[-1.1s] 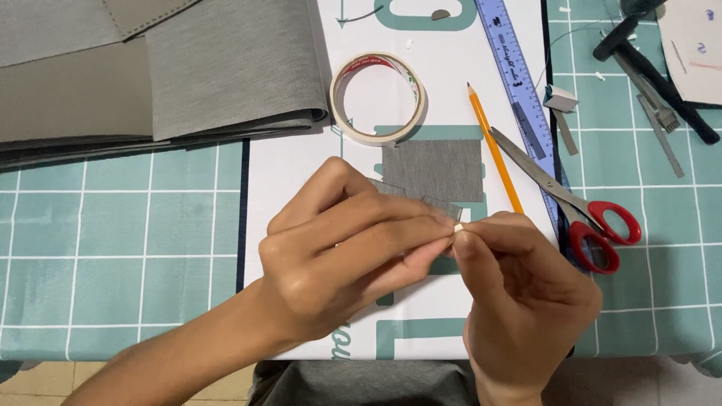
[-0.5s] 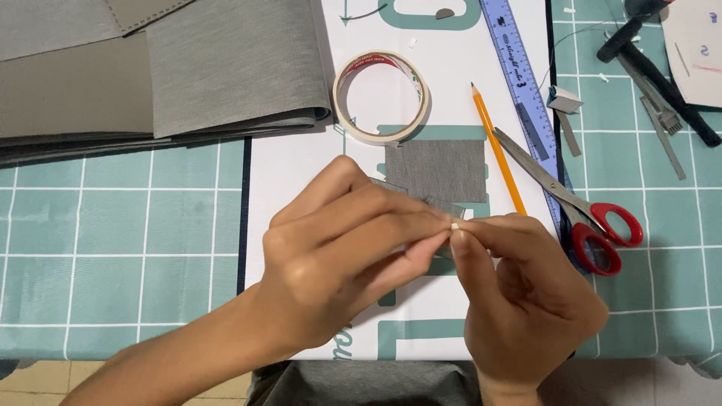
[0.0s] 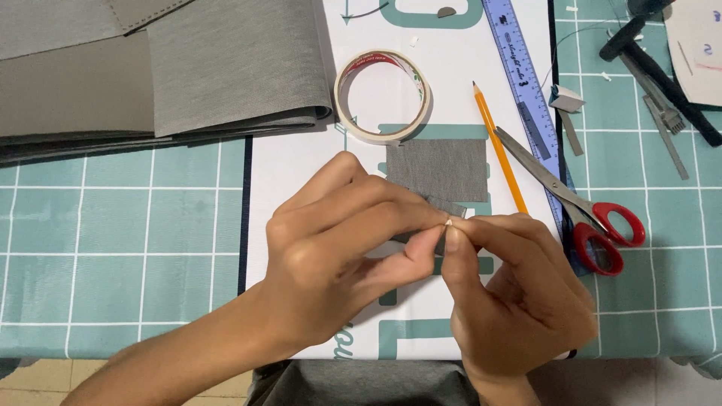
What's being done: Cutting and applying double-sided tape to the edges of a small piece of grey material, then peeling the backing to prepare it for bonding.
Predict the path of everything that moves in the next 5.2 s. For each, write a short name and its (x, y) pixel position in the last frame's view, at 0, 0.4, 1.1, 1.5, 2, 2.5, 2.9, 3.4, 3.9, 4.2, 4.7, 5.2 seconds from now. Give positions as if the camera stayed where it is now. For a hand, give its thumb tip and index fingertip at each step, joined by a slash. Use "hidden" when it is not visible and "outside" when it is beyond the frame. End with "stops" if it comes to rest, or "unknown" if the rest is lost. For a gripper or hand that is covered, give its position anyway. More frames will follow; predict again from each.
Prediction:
small strip of white double-sided tape: (449, 222) (444, 228) (444, 215) (453, 259) (430, 203) (371, 187) stops
small grey fabric rectangle: (420, 220) (420, 220) (420, 220) (420, 220) (420, 220) (396, 218) (374, 208) (376, 211) (372, 209) (375, 210) (391, 216) (390, 214)
left hand: (445, 229)/(440, 226) (436, 224)/(435, 234) (432, 214)/(435, 218) (450, 250)/(461, 259) (385, 239)/(380, 224) (451, 321)/(415, 240) (443, 315)/(413, 235) (449, 312)/(412, 241) (446, 310)/(413, 241) (446, 311)/(412, 238) (447, 311)/(411, 237) (373, 233)/(358, 196)
right hand: (463, 219)/(464, 227) (460, 225)/(457, 234) (465, 222)/(467, 223) (458, 256)/(468, 241) (442, 198)/(433, 205) (374, 176)/(381, 191) (377, 171)/(377, 186) (380, 173)/(382, 186) (381, 171)/(386, 187) (385, 170)/(390, 191) (369, 178)/(385, 183) (367, 175)/(381, 177)

